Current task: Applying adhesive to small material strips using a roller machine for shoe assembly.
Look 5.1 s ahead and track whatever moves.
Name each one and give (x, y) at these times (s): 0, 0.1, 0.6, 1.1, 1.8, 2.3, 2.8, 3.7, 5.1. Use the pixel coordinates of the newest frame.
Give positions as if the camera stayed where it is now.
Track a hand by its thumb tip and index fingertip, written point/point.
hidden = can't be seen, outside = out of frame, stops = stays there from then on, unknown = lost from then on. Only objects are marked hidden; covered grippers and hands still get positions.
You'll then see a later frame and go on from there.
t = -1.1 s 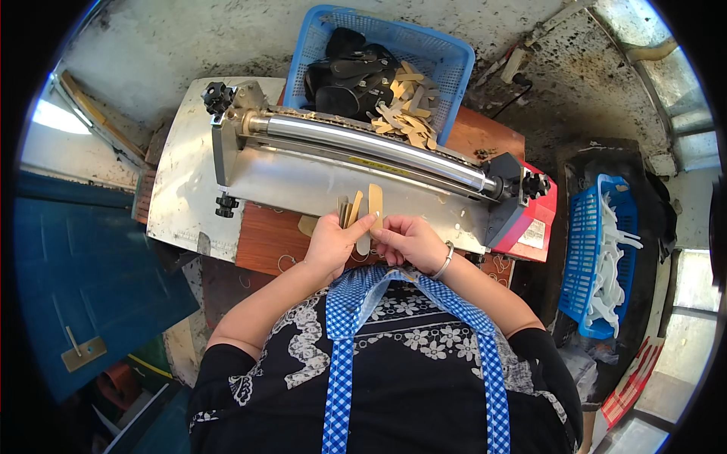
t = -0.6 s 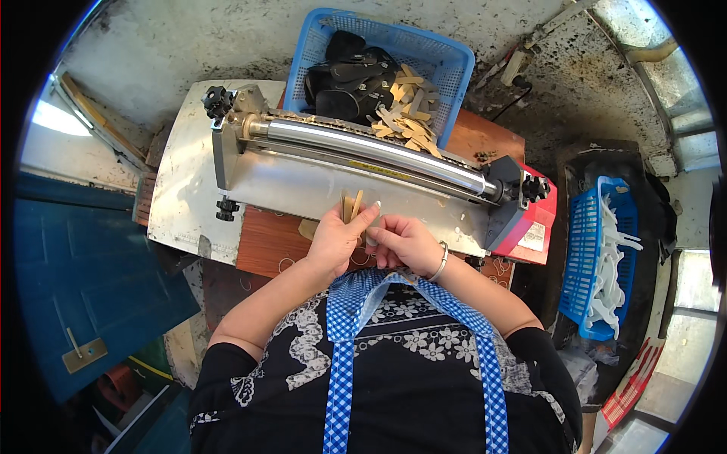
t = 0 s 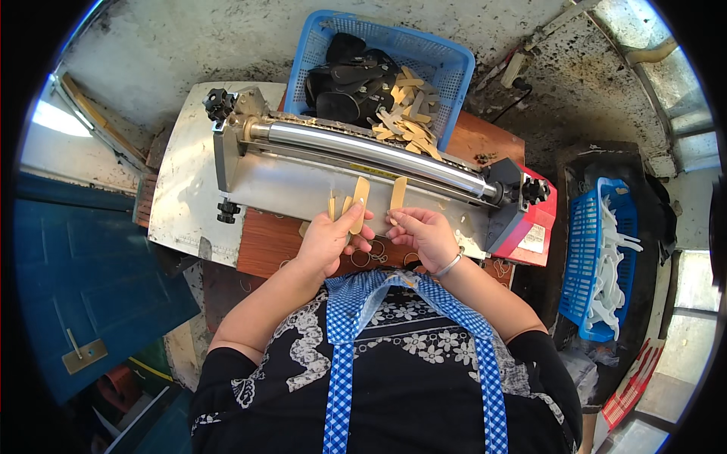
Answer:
bunch of tan strips: (350, 207) (350, 205) (357, 210) (370, 207) (361, 213) (353, 210) (359, 208) (355, 209) (345, 222)
tan strip: hidden hidden (382, 205) (409, 209) (403, 199) hidden hidden hidden hidden
tan strip: hidden hidden hidden hidden hidden (377, 214) (386, 218) (408, 194) hidden
tan strip: hidden hidden hidden hidden hidden hidden hidden (363, 208) (403, 194)
left hand: (359, 204)/(366, 215) (358, 203)/(365, 217) (376, 205)/(375, 227) (385, 212)/(388, 213) (375, 215)/(378, 224) (370, 216)/(377, 215) (375, 212)/(372, 218) (365, 210)/(371, 219) (349, 193)/(374, 206)
right hand: (398, 213)/(391, 216) (394, 218)/(387, 221) (381, 221)/(380, 225) (416, 213)/(413, 222) (398, 211)/(406, 210) (408, 205)/(410, 193) (383, 225)/(383, 230) (411, 212)/(409, 202) (405, 214)/(404, 205)

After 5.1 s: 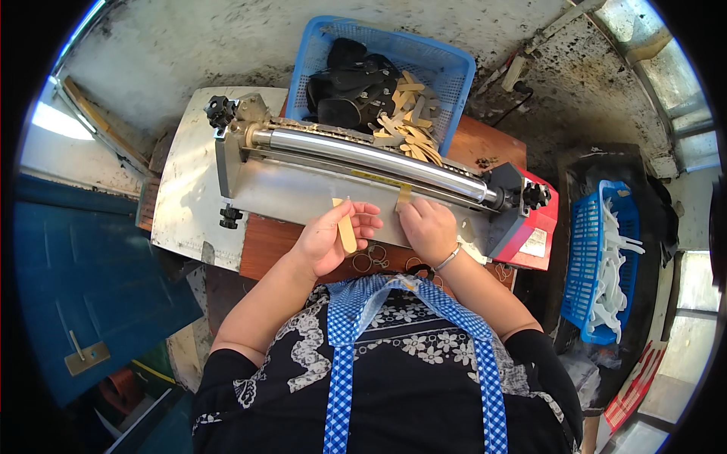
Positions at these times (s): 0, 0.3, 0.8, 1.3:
bunch of tan strips: (345, 227) (363, 222) hidden hidden
left hand: (349, 199)/(374, 211) (375, 214)/(393, 215) (329, 194)/(338, 199) (407, 162)/(391, 132)
right hand: (405, 218)/(404, 210) (368, 250)/(371, 261) (415, 212)/(412, 215) (408, 144)/(421, 154)

